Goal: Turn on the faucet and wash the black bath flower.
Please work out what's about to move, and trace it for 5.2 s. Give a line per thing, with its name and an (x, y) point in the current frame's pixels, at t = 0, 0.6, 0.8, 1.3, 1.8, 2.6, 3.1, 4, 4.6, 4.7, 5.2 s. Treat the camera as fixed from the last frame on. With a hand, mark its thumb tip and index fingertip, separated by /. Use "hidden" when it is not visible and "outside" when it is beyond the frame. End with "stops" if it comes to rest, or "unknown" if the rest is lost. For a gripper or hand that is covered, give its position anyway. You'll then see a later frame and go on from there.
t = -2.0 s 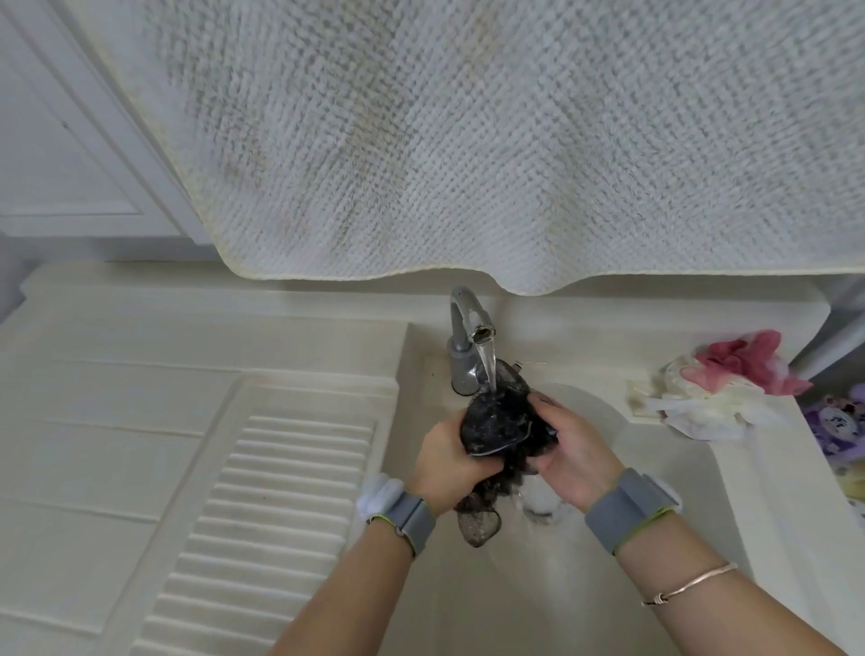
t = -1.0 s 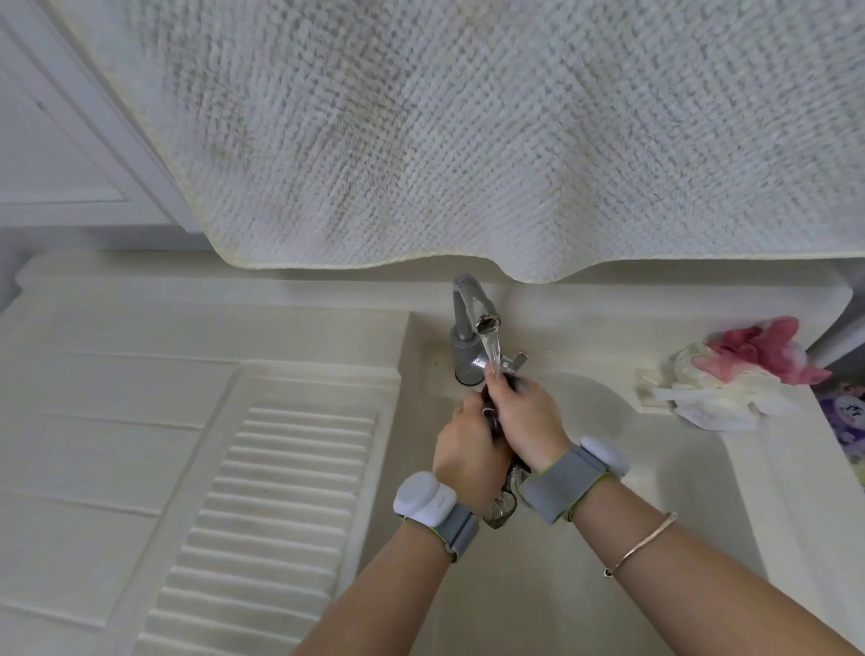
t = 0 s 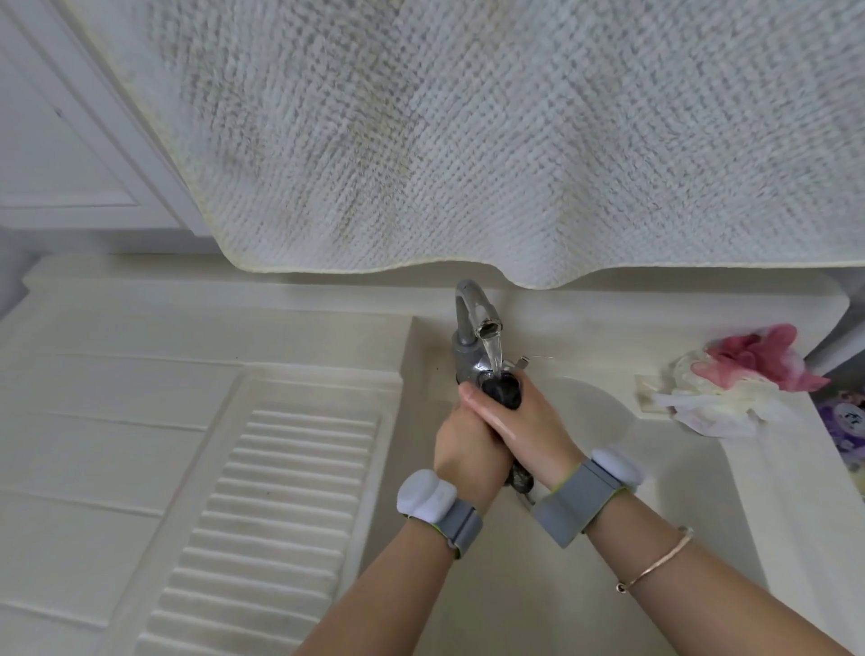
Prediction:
black mesh bath flower: (504, 406) (506, 426) (504, 420) (506, 429) (495, 421) (508, 423) (500, 430) (502, 430) (500, 422) stops
left hand: (500, 411)/(498, 389) (527, 451)/(509, 395) (521, 443)/(496, 379) (533, 452)/(501, 372) (503, 451)/(497, 457) (514, 427)/(506, 433) (526, 454)/(500, 404) (508, 436)/(500, 436) (531, 458)/(508, 398) (527, 444)/(505, 399) (506, 410)/(501, 407)
right hand: (464, 383)/(478, 380) (508, 355)/(488, 389) (515, 361)/(487, 385) (511, 376)/(514, 395) (497, 383)/(492, 384) (495, 367)/(500, 406) (497, 373)/(487, 380) (491, 367)/(498, 412) (507, 378)/(490, 388) (504, 386)/(493, 388) (466, 383)/(471, 386)

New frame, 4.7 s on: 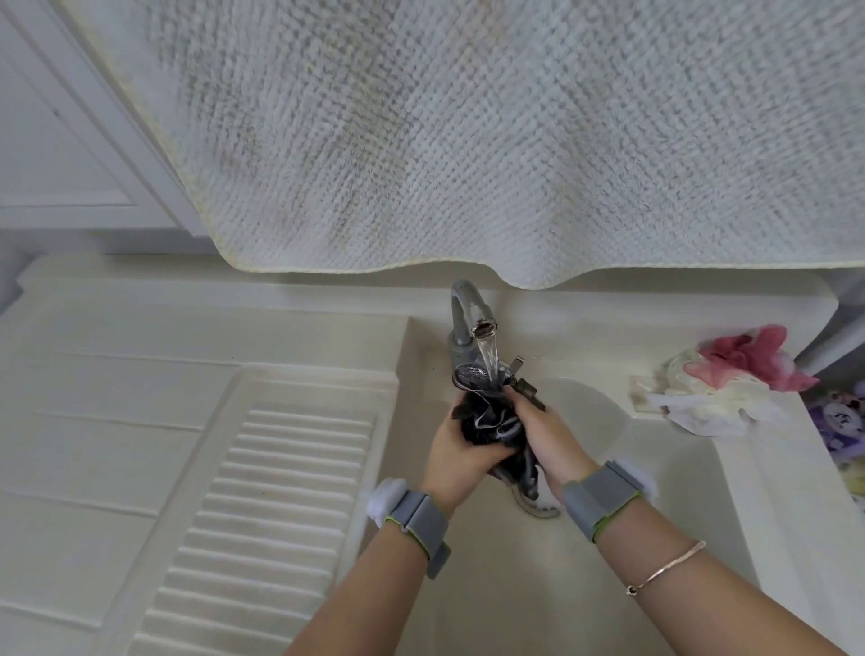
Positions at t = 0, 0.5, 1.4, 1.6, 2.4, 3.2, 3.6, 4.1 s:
left hand: (521, 444)/(500, 399) (500, 410)/(496, 407) (511, 459)/(495, 378) (490, 431)/(482, 408) (506, 428)/(501, 395) (500, 434)/(492, 429) (493, 426)/(496, 420) (504, 426)/(497, 401)
right hand: (499, 386)/(488, 388) (461, 384)/(466, 386) (490, 366)/(477, 389) (486, 369)/(488, 370) (476, 370)/(476, 403) (477, 380)/(487, 354) (464, 382)/(464, 391) (485, 376)/(483, 412)

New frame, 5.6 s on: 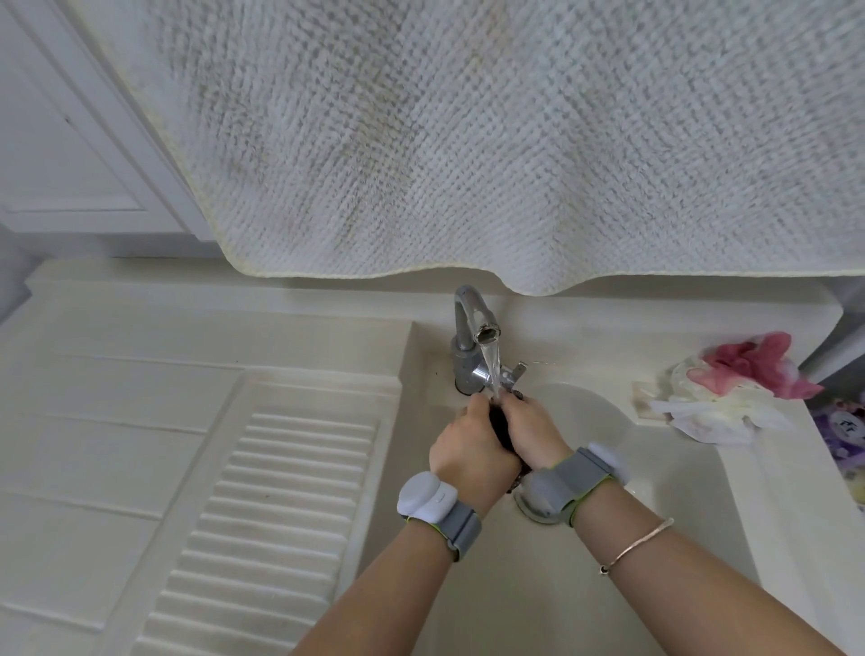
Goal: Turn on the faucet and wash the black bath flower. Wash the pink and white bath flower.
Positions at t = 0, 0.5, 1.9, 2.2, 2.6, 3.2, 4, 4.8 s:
black mesh bath flower: (501, 427) (498, 421) (503, 462) (493, 477) (356, 428) (313, 433) stops
pink and white bath flower: (733, 387) (733, 387) (733, 387) (733, 387) (733, 387) (733, 387) (714, 384) (543, 503)
left hand: (510, 433)/(491, 408) (503, 417)/(478, 377) (484, 436)/(479, 432) (469, 483)/(469, 444) (342, 454)/(318, 401) (506, 427)/(508, 399) (590, 457)/(613, 457) (586, 553)/(563, 499)
right hand: (495, 391)/(486, 415) (500, 386)/(481, 398) (500, 473)/(500, 462) (476, 495)/(482, 470) (513, 502)/(521, 506) (601, 497)/(590, 487) (692, 413)/(717, 357) (543, 505)/(540, 493)

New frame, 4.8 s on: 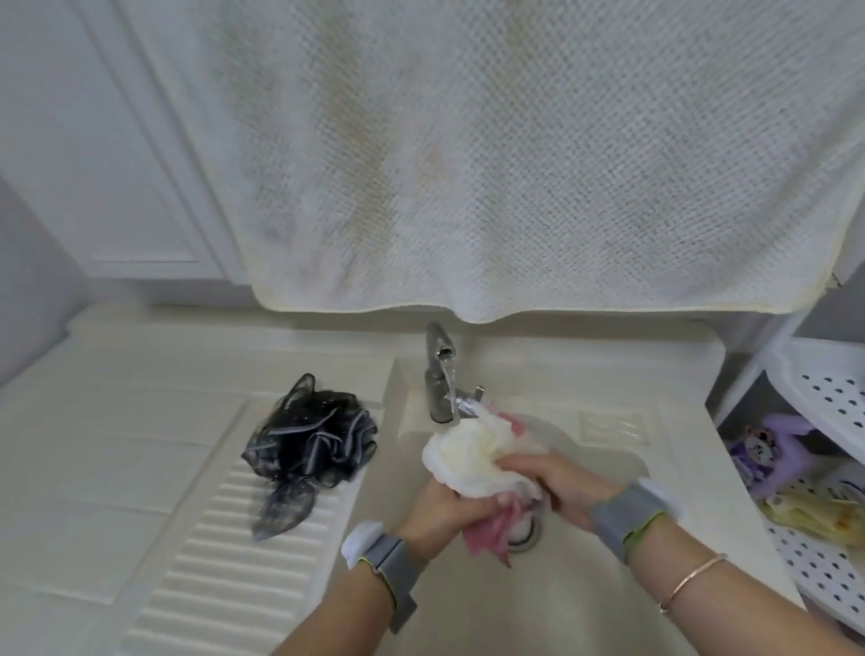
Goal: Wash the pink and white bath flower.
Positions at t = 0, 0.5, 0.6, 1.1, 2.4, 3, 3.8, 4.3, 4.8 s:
pink and white bath flower: (484, 473) (449, 465) (456, 459) (456, 447) (467, 457) (458, 458) (462, 461) stops
left hand: (512, 505)/(501, 475) (465, 468)/(466, 473) (468, 468)/(476, 460) (469, 448)/(457, 422) (477, 483)/(446, 408) (470, 470)/(457, 442) (468, 471)/(463, 446) (465, 479)/(467, 441) (467, 480)/(464, 436)
right hand: (485, 476)/(484, 471) (425, 465)/(439, 417) (419, 451)/(438, 422) (444, 413)/(444, 426) (487, 414)/(476, 433) (435, 448)/(452, 430) (434, 449)/(450, 438) (449, 432)/(466, 449) (478, 435)/(468, 449)

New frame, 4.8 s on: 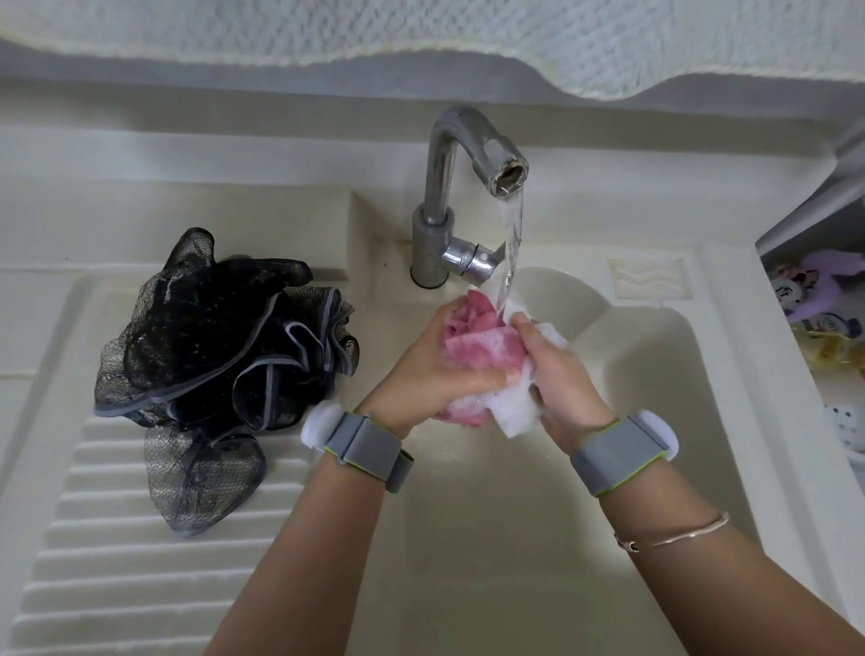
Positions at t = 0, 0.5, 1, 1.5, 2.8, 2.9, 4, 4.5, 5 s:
left hand: (511, 386)/(487, 314) (515, 381)/(501, 327) (509, 368)/(492, 323) (503, 393)/(515, 344) (532, 390)/(500, 332) (530, 385)/(500, 327) (498, 370)/(481, 331) (509, 365)/(485, 333) (500, 382)/(483, 343)
right hand: (511, 314)/(503, 338) (462, 320)/(468, 332) (447, 331)/(453, 346) (466, 330)/(479, 353) (525, 325)/(529, 304) (495, 341)/(514, 295) (454, 402)/(475, 316) (465, 391)/(482, 323) (481, 322)/(478, 334)

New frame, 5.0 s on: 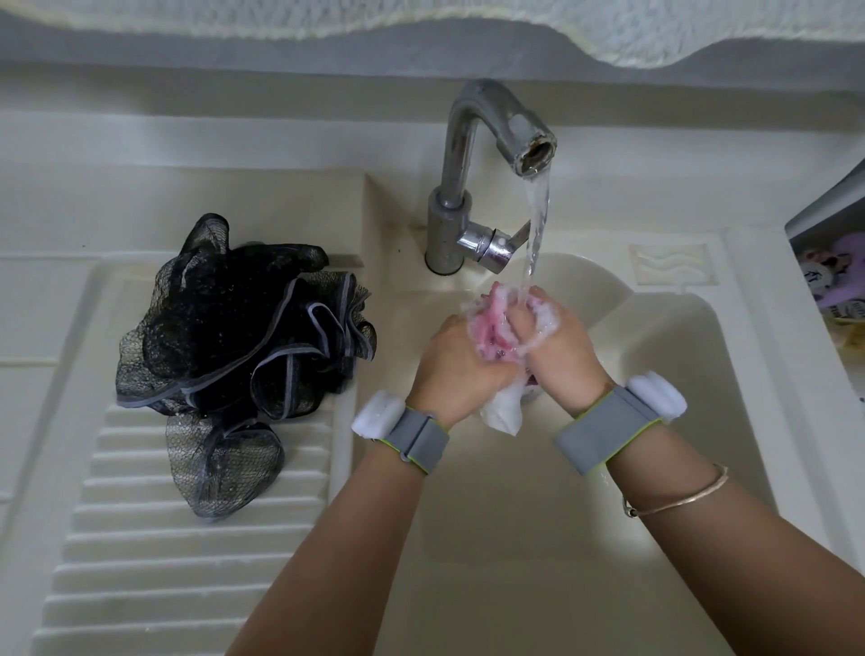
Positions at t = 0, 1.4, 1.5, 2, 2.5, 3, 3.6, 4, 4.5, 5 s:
pink and white bath flower: (504, 346) (512, 333) (519, 331) (509, 336) (520, 344) (510, 327) (509, 343) (520, 340) (502, 331) (518, 337)
left hand: (519, 370)/(500, 331) (543, 357)/(533, 325) (551, 370)/(540, 318) (533, 355)/(509, 321) (560, 381)/(523, 317) (540, 368)/(526, 310) (552, 385)/(514, 324) (546, 381)/(515, 317) (538, 371)/(523, 321) (535, 373)/(502, 292)
right hand: (500, 309)/(497, 321) (461, 328)/(489, 301) (485, 301)/(503, 297) (462, 333)/(488, 304) (521, 285)/(525, 309) (496, 300)/(500, 307) (512, 288)/(509, 331) (531, 281)/(520, 290) (469, 309)/(501, 304) (536, 288)/(519, 318)

